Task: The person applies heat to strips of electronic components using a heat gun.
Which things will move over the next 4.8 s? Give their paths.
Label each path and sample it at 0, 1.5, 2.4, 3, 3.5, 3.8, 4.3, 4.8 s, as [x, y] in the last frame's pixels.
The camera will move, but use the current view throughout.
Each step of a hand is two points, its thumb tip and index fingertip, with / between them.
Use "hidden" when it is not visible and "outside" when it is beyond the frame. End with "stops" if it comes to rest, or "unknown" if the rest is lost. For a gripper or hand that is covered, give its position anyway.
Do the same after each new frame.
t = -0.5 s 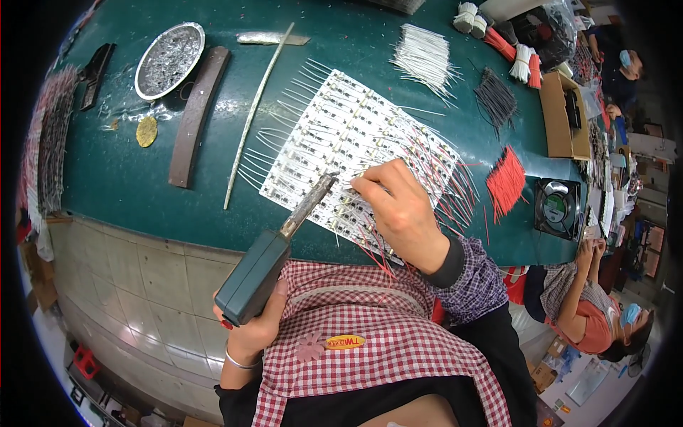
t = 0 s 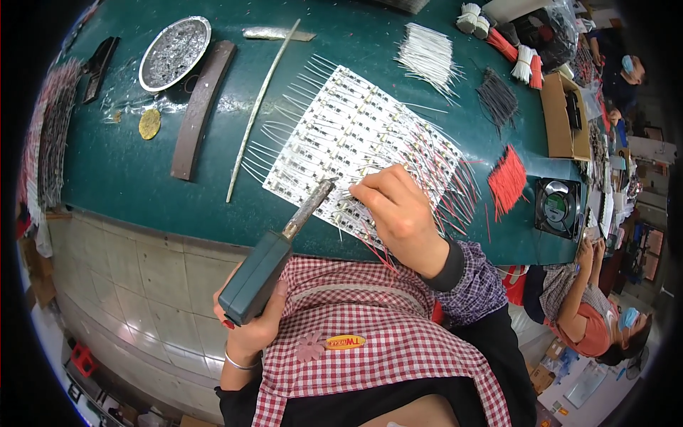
dark green soldering gun: [265, 266] [262, 272] [248, 268] [255, 269] [268, 267] [271, 266] [270, 266] [260, 273]
left hand: [280, 284]/[269, 268] [279, 291]/[265, 275] [263, 286]/[252, 268] [273, 287]/[263, 277] [284, 288]/[275, 282] [285, 287]/[275, 278] [284, 290]/[276, 280] [279, 291]/[268, 277]
right hand: [373, 206]/[358, 189] [369, 212]/[357, 195] [355, 189]/[357, 184] [358, 194]/[355, 189] [366, 200]/[352, 194] [366, 203]/[353, 194] [369, 201]/[348, 193] [363, 207]/[352, 199]

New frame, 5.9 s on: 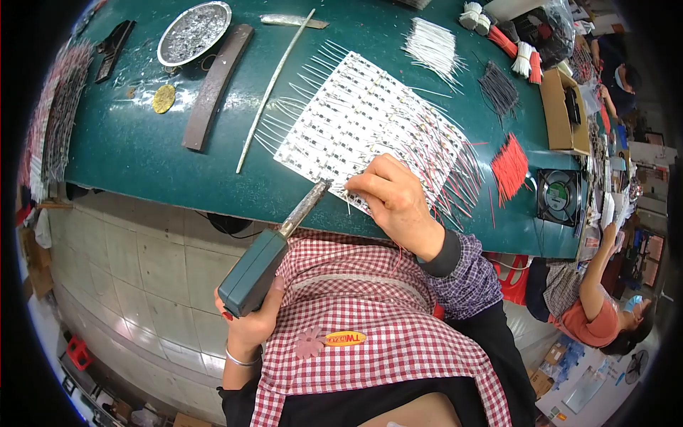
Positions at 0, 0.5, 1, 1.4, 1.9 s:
dark green soldering gun: [263, 259] [271, 261] [244, 251] [232, 227] [199, 242]
left hand: [279, 283]/[269, 270] [282, 286]/[274, 275] [271, 275]/[258, 251] [263, 261]/[253, 245] [240, 263]/[223, 244]
right hand: [363, 192]/[354, 186] [365, 192]/[354, 187] [367, 187]/[353, 183] [343, 196]/[346, 193] [432, 207]/[433, 201]

